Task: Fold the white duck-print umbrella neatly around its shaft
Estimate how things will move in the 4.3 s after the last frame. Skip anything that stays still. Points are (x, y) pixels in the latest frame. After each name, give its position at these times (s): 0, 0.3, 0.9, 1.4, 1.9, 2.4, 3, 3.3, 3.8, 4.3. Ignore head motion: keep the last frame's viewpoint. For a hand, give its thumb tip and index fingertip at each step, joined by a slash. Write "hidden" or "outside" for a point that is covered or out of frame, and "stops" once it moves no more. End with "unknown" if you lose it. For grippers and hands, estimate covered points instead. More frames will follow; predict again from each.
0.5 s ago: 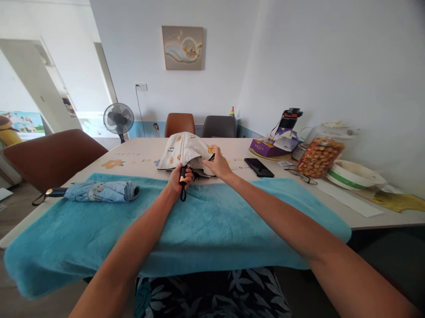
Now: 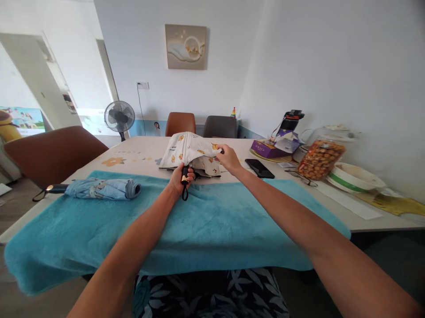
white duck-print umbrella: (191, 153) (191, 153) (193, 153) (202, 161) (206, 150) (184, 152) (187, 154) (192, 152) (194, 153) (194, 155)
left hand: (184, 163)/(188, 168) (184, 163)/(188, 167) (188, 164)/(192, 169) (194, 166)/(198, 172) (203, 168)/(199, 176) (181, 160)/(185, 165) (181, 160)/(186, 166) (185, 161)/(190, 167) (188, 162)/(192, 169) (188, 163)/(192, 171)
right hand: (219, 154)/(215, 148) (221, 153)/(216, 145) (207, 140)/(206, 143) (186, 124)/(184, 122) (179, 133)/(176, 133) (202, 139)/(202, 134) (215, 170)/(218, 164) (212, 171)/(215, 164) (220, 173)/(220, 165) unknown

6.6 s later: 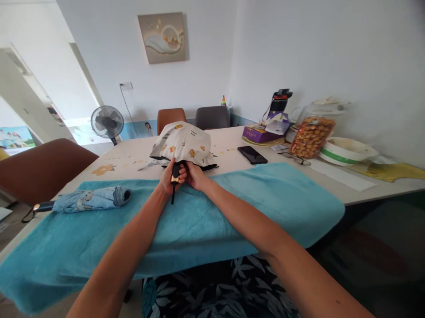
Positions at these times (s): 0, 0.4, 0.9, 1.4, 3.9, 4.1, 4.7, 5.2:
white duck-print umbrella: (182, 147) (195, 148) (196, 146) (173, 149) (184, 143) (175, 149) (175, 150) (178, 150)
left hand: (174, 159)/(181, 166) (185, 161)/(193, 172) (185, 161)/(188, 170) (169, 162)/(174, 165) (182, 164)/(182, 172) (175, 159)/(180, 167) (169, 161)/(174, 167) (175, 161)/(180, 168)

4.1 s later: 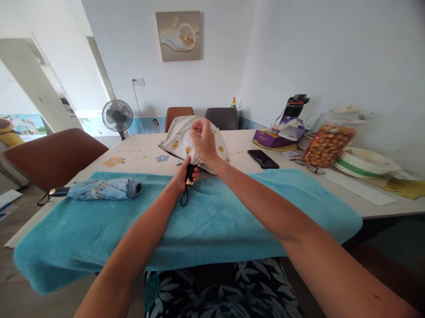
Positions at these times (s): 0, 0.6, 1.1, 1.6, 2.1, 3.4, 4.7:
white duck-print umbrella: (189, 147) (188, 148) (191, 148) (189, 147) (191, 149) (200, 142) (190, 143)
left hand: (189, 157)/(193, 165) (182, 158)/(187, 164) (188, 158)/(193, 166) (187, 158)/(192, 165) (186, 158)/(191, 166) (197, 160)/(195, 169) (182, 154)/(187, 163)
right hand: (193, 130)/(192, 125) (221, 161)/(224, 159) (212, 164)/(213, 156) (214, 159)/(214, 158) (203, 134)/(204, 138) (181, 133)/(181, 136) (207, 163)/(213, 159)

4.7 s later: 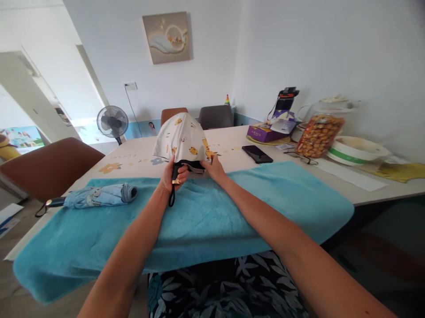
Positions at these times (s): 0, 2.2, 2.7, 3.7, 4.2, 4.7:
white duck-print umbrella: (181, 144) (183, 147) (189, 147) (185, 143) (191, 138) (180, 145)
left hand: (174, 156)/(179, 165) (183, 159)/(187, 168) (189, 164)/(190, 174) (181, 156)/(185, 172) (189, 158)/(192, 163) (181, 154)/(183, 163)
right hand: (200, 162)/(207, 158) (181, 120)/(179, 128) (148, 146)/(150, 143) (185, 136)/(186, 141) unknown

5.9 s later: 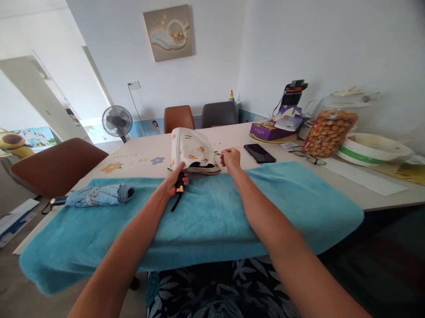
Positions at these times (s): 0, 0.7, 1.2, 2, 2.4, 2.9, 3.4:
white duck-print umbrella: (189, 152) (184, 152) (182, 153) (175, 148) (184, 148) stops
right hand: (219, 153)/(220, 153) (212, 158)/(211, 156) (208, 156)/(203, 157) (173, 139)/(170, 142) (159, 147)/(159, 153) (174, 142)/(170, 139) (217, 152)/(213, 155)

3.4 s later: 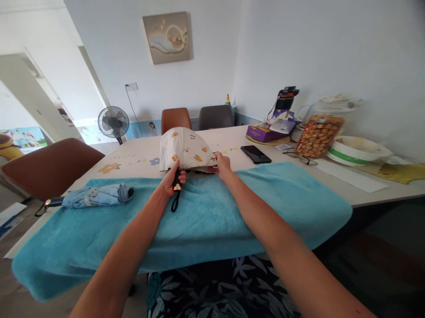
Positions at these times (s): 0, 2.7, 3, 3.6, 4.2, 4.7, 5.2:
white duck-print umbrella: (184, 151) hidden (190, 149) (190, 148) (193, 149) (179, 145) (178, 148)
right hand: (217, 153)/(213, 156) (164, 155)/(158, 152) (200, 119)/(197, 118) (195, 117)/(197, 119) (180, 115)/(186, 119) (189, 109)/(192, 99) (207, 155)/(206, 159)

